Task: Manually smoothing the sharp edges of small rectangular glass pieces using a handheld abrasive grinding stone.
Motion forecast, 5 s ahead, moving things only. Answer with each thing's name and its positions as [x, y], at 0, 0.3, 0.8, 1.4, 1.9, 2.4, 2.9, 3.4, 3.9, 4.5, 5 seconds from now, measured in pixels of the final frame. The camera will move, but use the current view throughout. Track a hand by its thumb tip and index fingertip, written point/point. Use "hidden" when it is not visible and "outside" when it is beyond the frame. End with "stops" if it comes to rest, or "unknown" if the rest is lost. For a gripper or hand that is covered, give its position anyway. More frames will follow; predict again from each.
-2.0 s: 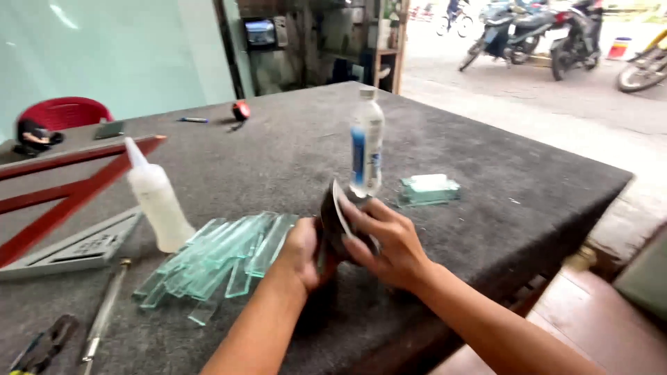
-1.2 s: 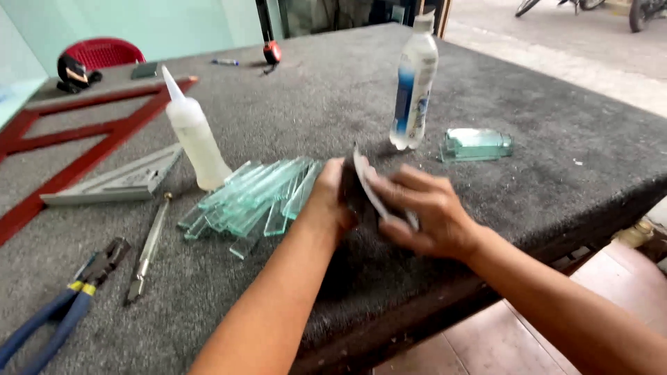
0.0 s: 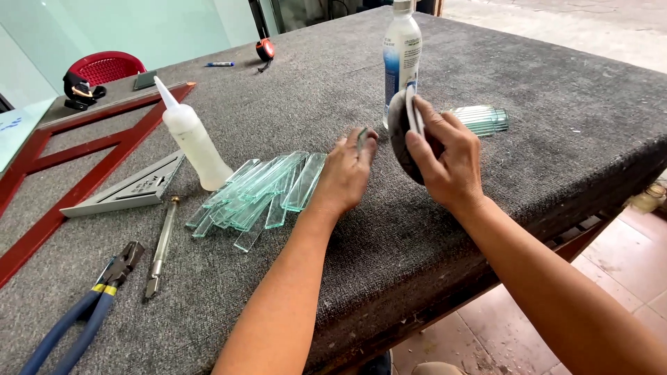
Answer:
dark abrasive grinding stone: [406, 135] [386, 142] [383, 142] [420, 135] [377, 154] [387, 150] [419, 143] [389, 145] [395, 147] [396, 150] [385, 141]
small rectangular glass strip: [363, 144] [365, 159] [361, 165] [368, 155] [359, 154] [350, 153] [341, 152] [365, 158] [366, 145] [364, 142] [351, 142]
left hand: [367, 138]/[375, 146] [370, 171]/[371, 171] [370, 169]/[366, 173] [366, 153]/[369, 152] [353, 161]/[354, 163] [347, 170]/[352, 172] [359, 144]/[357, 160] [378, 157]/[385, 162] [380, 146]/[386, 145] [374, 145]/[380, 136] [366, 142]/[371, 135]
right hand: [411, 137]/[416, 99] [391, 150]/[389, 112] [385, 153]/[390, 114] [427, 130]/[434, 94] [380, 171]/[376, 141] [385, 168]/[386, 136] [421, 127]/[428, 101] [397, 149]/[397, 112] [403, 133]/[399, 113] [402, 131]/[403, 115] [387, 149]/[392, 119]

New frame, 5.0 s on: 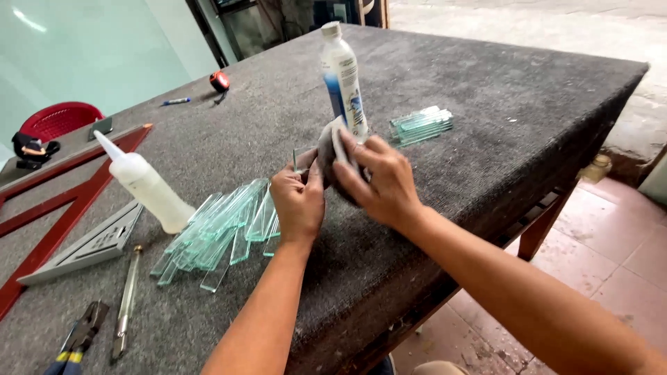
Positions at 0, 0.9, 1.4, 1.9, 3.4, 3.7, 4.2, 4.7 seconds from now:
dark abrasive grinding stone: [333, 156] [371, 145] [331, 175] [312, 185] [331, 164] [356, 148] [330, 175] [334, 161]
small rectangular glass strip: [303, 161] [286, 157] [299, 177] [310, 203] [310, 197] [295, 165] [291, 174] [292, 175]
left hand: [317, 159]/[321, 151] [280, 154]/[277, 154] [290, 159]/[303, 152] [312, 175]/[320, 176] [321, 165]/[319, 184] [290, 153]/[278, 161] [285, 156]/[279, 162] [292, 161]/[286, 165]
right hand: [336, 164]/[338, 134] [377, 128]/[373, 103] [350, 187]/[323, 144] [330, 197]/[308, 162] [332, 164]/[326, 139] [358, 149]/[362, 111] [331, 197]/[323, 163] [332, 181]/[332, 145]

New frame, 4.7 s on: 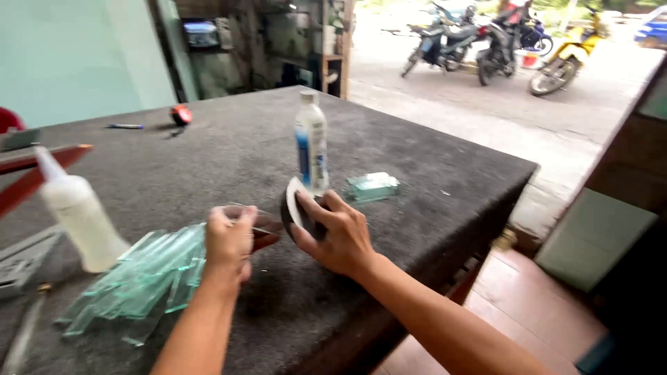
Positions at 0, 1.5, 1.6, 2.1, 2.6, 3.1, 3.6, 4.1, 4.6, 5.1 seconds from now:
dark abrasive grinding stone: [298, 210] [335, 201] [331, 202] [304, 208] [336, 201] [292, 215] [305, 211] [291, 217] [302, 216] [284, 228]
small rectangular glass strip: [250, 219] [272, 233] [280, 215] [286, 231] hidden hidden hidden hidden [264, 226] [266, 238]
left hand: [254, 205]/[246, 208] [275, 244]/[275, 234] [282, 224]/[289, 227] [303, 225]/[310, 228] [272, 201]/[298, 212] [292, 223]/[293, 220] [295, 231]/[295, 216] [297, 238]/[297, 219] [264, 206]/[263, 209] [262, 211]/[268, 213]
right hand: [293, 229]/[297, 195] [340, 184]/[342, 165] [337, 189]/[339, 166] [304, 217]/[311, 183] [340, 184]/[345, 166] [292, 222]/[296, 192] [305, 205]/[309, 184] [292, 227]/[295, 195] [306, 220]/[303, 186] [291, 242]/[283, 209]

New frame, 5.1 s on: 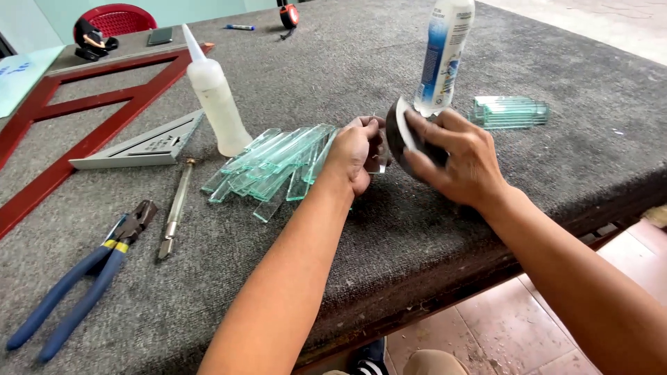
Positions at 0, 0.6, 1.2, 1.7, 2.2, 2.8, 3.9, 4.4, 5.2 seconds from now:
dark abrasive grinding stone: [404, 139] [406, 144] [399, 141] [408, 136] [409, 128] [468, 109] [418, 135] [421, 135] [445, 134]
small rectangular glass strip: [377, 149] [363, 154] [373, 156] [379, 149] [382, 155] [379, 149] [397, 135] [396, 128] [407, 115]
left hand: [378, 119]/[383, 122] [365, 125]/[372, 127] [374, 118]/[378, 121] [384, 123]/[386, 126] [401, 124]/[392, 134] [382, 129]/[389, 134] [410, 139]/[413, 128] [398, 137]/[382, 148] [400, 125]/[395, 137]
right hand: [410, 155]/[407, 117] [402, 168]/[399, 128] [399, 166]/[395, 126] [411, 159]/[412, 117] [411, 159]/[408, 113] [473, 95]/[487, 68] [430, 136]/[426, 99] [428, 132]/[430, 93] [454, 108]/[447, 105]

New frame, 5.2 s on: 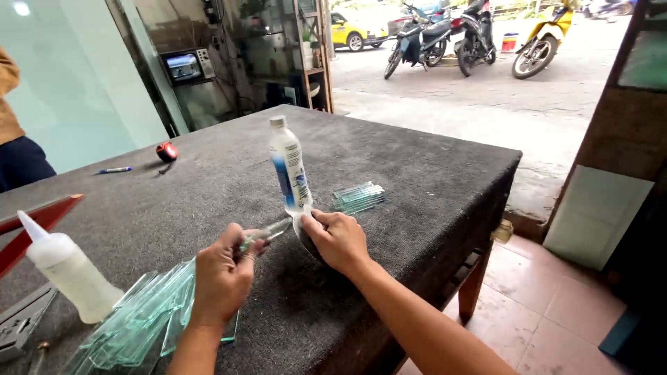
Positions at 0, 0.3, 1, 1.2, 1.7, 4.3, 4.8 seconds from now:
dark abrasive grinding stone: [307, 235] [305, 228] [299, 222] [307, 215] [441, 258] hidden hidden
small rectangular glass strip: [265, 233] [190, 236] hidden hidden hidden [346, 256] [346, 256]
left hand: [262, 243]/[258, 255] [200, 231]/[201, 234] [219, 255]/[207, 238] [217, 250]/[186, 229] outside/[217, 338] [329, 251]/[311, 239] [315, 176]/[268, 172]
right hand: [303, 217]/[304, 211] [299, 220]/[307, 205] [295, 218]/[303, 198] [302, 214]/[313, 189] [469, 236]/[443, 243] unknown

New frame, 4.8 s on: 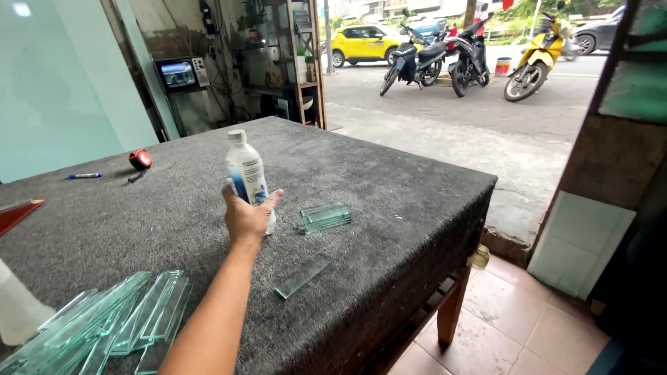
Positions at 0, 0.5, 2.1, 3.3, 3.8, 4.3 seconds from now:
dark abrasive grinding stone: hidden outside outside hidden hidden [489, 367]
small rectangular glass strip: [303, 276] [303, 276] [303, 276] [303, 276] [322, 277] [280, 281]
plastic water bottle with blue label: [249, 181] [265, 154] [474, 374] [215, 205] [220, 212] [220, 212]
left hand: [285, 191]/[238, 184] [296, 174]/[272, 158] outside/[439, 361] [243, 228]/[228, 236] [313, 288]/[298, 280] [275, 286]/[267, 299]

